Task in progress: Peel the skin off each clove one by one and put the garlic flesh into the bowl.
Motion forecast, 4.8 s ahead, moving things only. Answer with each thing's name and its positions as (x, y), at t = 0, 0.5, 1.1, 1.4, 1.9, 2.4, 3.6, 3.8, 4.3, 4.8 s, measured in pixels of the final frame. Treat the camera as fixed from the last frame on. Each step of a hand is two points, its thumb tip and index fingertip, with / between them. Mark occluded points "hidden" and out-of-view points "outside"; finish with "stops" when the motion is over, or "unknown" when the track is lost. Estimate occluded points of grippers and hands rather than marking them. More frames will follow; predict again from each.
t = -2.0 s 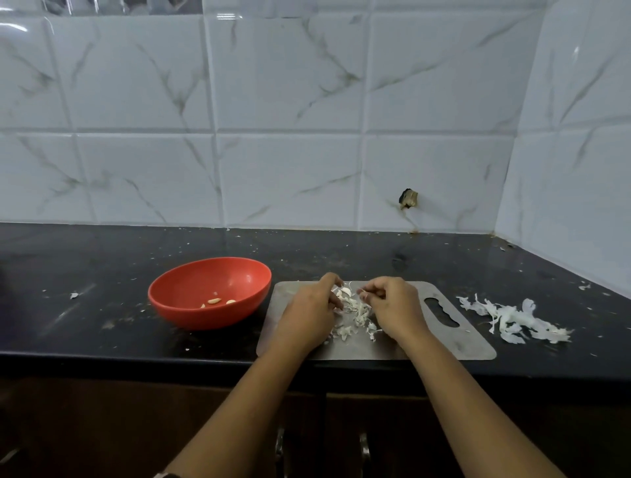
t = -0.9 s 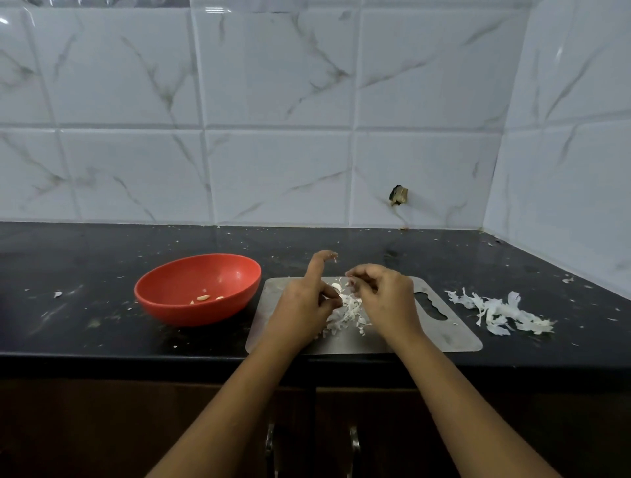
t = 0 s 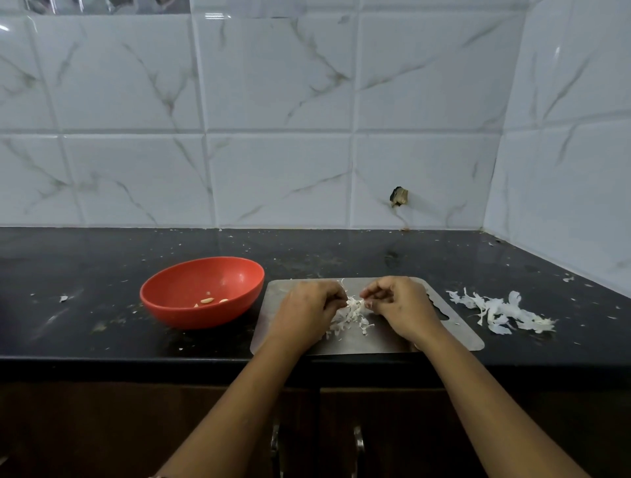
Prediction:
small garlic clove: (363, 299) (366, 296) (370, 292) (342, 280) (336, 283) stops
left hand: (346, 300)/(348, 299) (338, 298)/(350, 288) (350, 296)/(353, 280) (338, 284)/(339, 278) (336, 285)/(332, 287) (336, 287)/(337, 284) (331, 294)/(331, 289) (329, 289)/(333, 278) (331, 290)/(330, 284) (336, 287)/(339, 277)
right hand: (366, 303)/(360, 298) (378, 302)/(381, 304) (371, 290)/(385, 288) (340, 277)/(351, 275) (337, 282)/(336, 283) (340, 284)/(337, 285) (347, 284)/(342, 287) (342, 283)/(342, 288) (331, 294)/(334, 292) (338, 286)/(336, 277)

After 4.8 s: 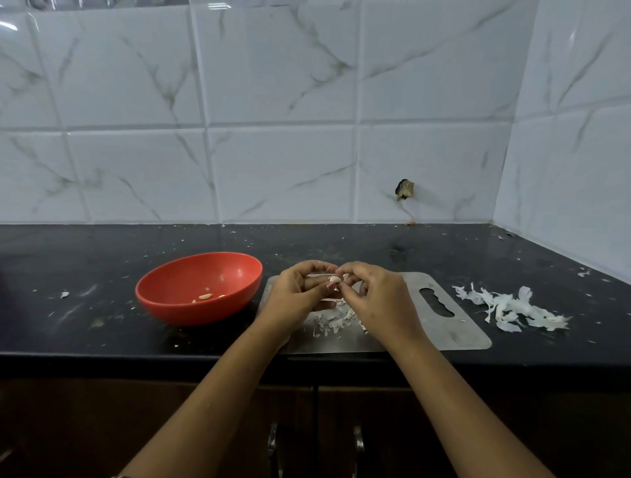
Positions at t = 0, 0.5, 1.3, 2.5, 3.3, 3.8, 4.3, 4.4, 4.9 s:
left hand: (336, 283)/(339, 272) (332, 284)/(322, 268) (325, 287)/(320, 271) (327, 291)/(327, 284) (327, 283)/(334, 283) (325, 284)/(334, 284) (335, 276)/(336, 292) (333, 275)/(330, 298) (327, 274)/(332, 296)
right hand: (338, 282)/(335, 272) (343, 281)/(335, 276) (340, 284)/(335, 279) (344, 274)/(337, 271) (339, 284)/(332, 284) (342, 281)/(336, 290) (340, 276)/(334, 284) (339, 277)/(332, 281) (336, 283)/(330, 286)

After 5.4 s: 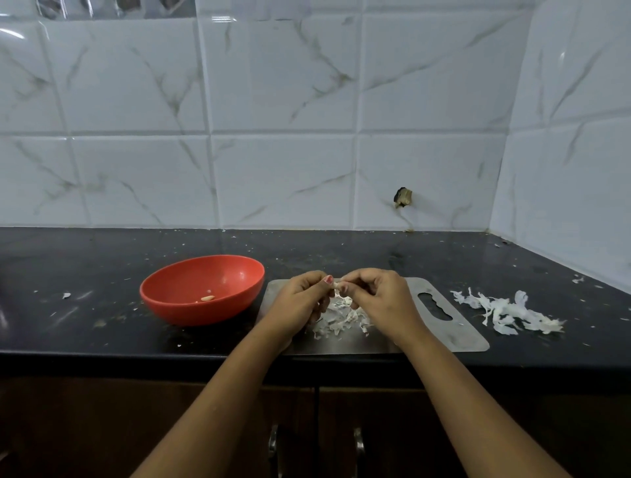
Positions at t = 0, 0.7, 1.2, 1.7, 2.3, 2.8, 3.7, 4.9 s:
left hand: (331, 277)/(333, 297) (327, 286)/(329, 282) (330, 284)/(333, 280) (329, 286)/(332, 281) (335, 291)/(329, 289) (333, 290)/(329, 288) (328, 294)/(333, 282) (329, 288)/(335, 284)
right hand: (338, 285)/(335, 284) (336, 289)/(336, 288) (339, 290)/(338, 296) (340, 289)/(336, 294) (344, 292)/(341, 299) (345, 282)/(336, 285) (341, 290)/(339, 294) (348, 280)/(342, 291)

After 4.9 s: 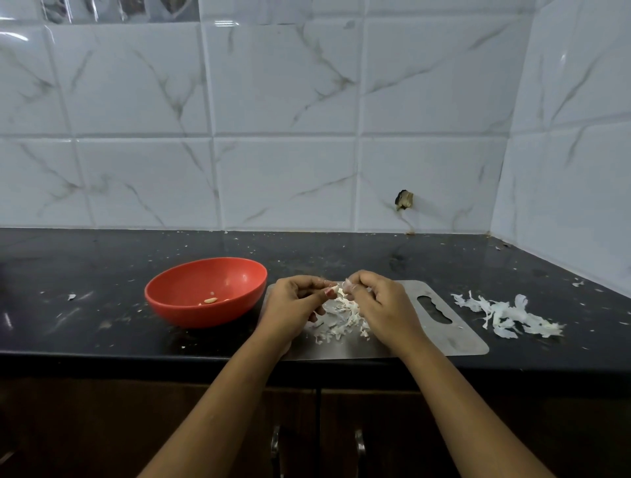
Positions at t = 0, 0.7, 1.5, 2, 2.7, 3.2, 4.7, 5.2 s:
left hand: (331, 291)/(337, 287) (328, 294)/(328, 290) (330, 289)/(335, 285) (333, 290)/(335, 304) (333, 289)/(334, 306) (333, 287)/(345, 288) (330, 293)/(333, 293) (329, 296)/(333, 295)
right hand: (349, 284)/(344, 294) (343, 292)/(339, 291) (338, 295)/(335, 289) (339, 291)/(342, 295) (338, 294)/(339, 292) (338, 290)/(342, 291) (337, 295)/(339, 292) (336, 297)/(339, 295)

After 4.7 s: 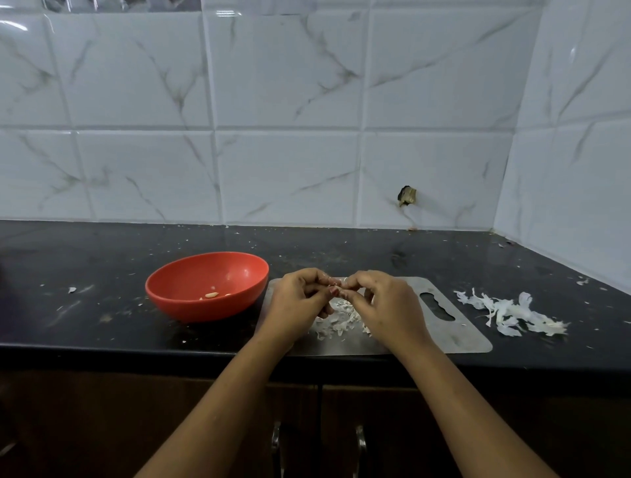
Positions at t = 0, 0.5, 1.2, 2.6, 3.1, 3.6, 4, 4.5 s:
left hand: (333, 289)/(335, 289) (331, 291)/(335, 291) (332, 290)/(332, 293) (331, 283)/(325, 289) (334, 287)/(334, 291) (343, 292)/(342, 296) stops
right hand: (339, 291)/(341, 288) (339, 293)/(342, 291) (341, 292)/(340, 289) (330, 292)/(331, 284) (338, 290)/(332, 294) (352, 289)/(344, 302) (348, 280)/(347, 303) (345, 269)/(355, 302)

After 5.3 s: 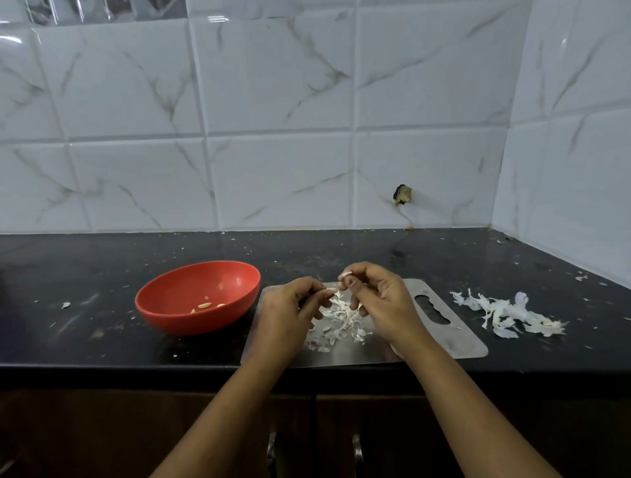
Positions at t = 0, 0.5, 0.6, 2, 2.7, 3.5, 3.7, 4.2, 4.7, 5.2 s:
small garlic clove: hidden hidden hidden (309, 301) (307, 297) (323, 279) (335, 275) (375, 291) hidden hidden
left hand: (328, 293)/(332, 296) (325, 294)/(327, 289) (324, 292)/(327, 289) (233, 248)/(228, 255) (301, 299)/(306, 292) (323, 288)/(328, 282) (310, 288)/(320, 279) (306, 297)/(322, 284) (318, 297)/(329, 290) (324, 295)/(332, 288)
right hand: (345, 279)/(339, 278) (339, 290)/(349, 295) (354, 288)/(343, 289) (349, 284)/(341, 289) (317, 297)/(308, 295) (331, 274)/(325, 283) (344, 272)/(334, 274) (375, 287)/(374, 298) (384, 295)/(380, 307) (377, 292)/(373, 302)

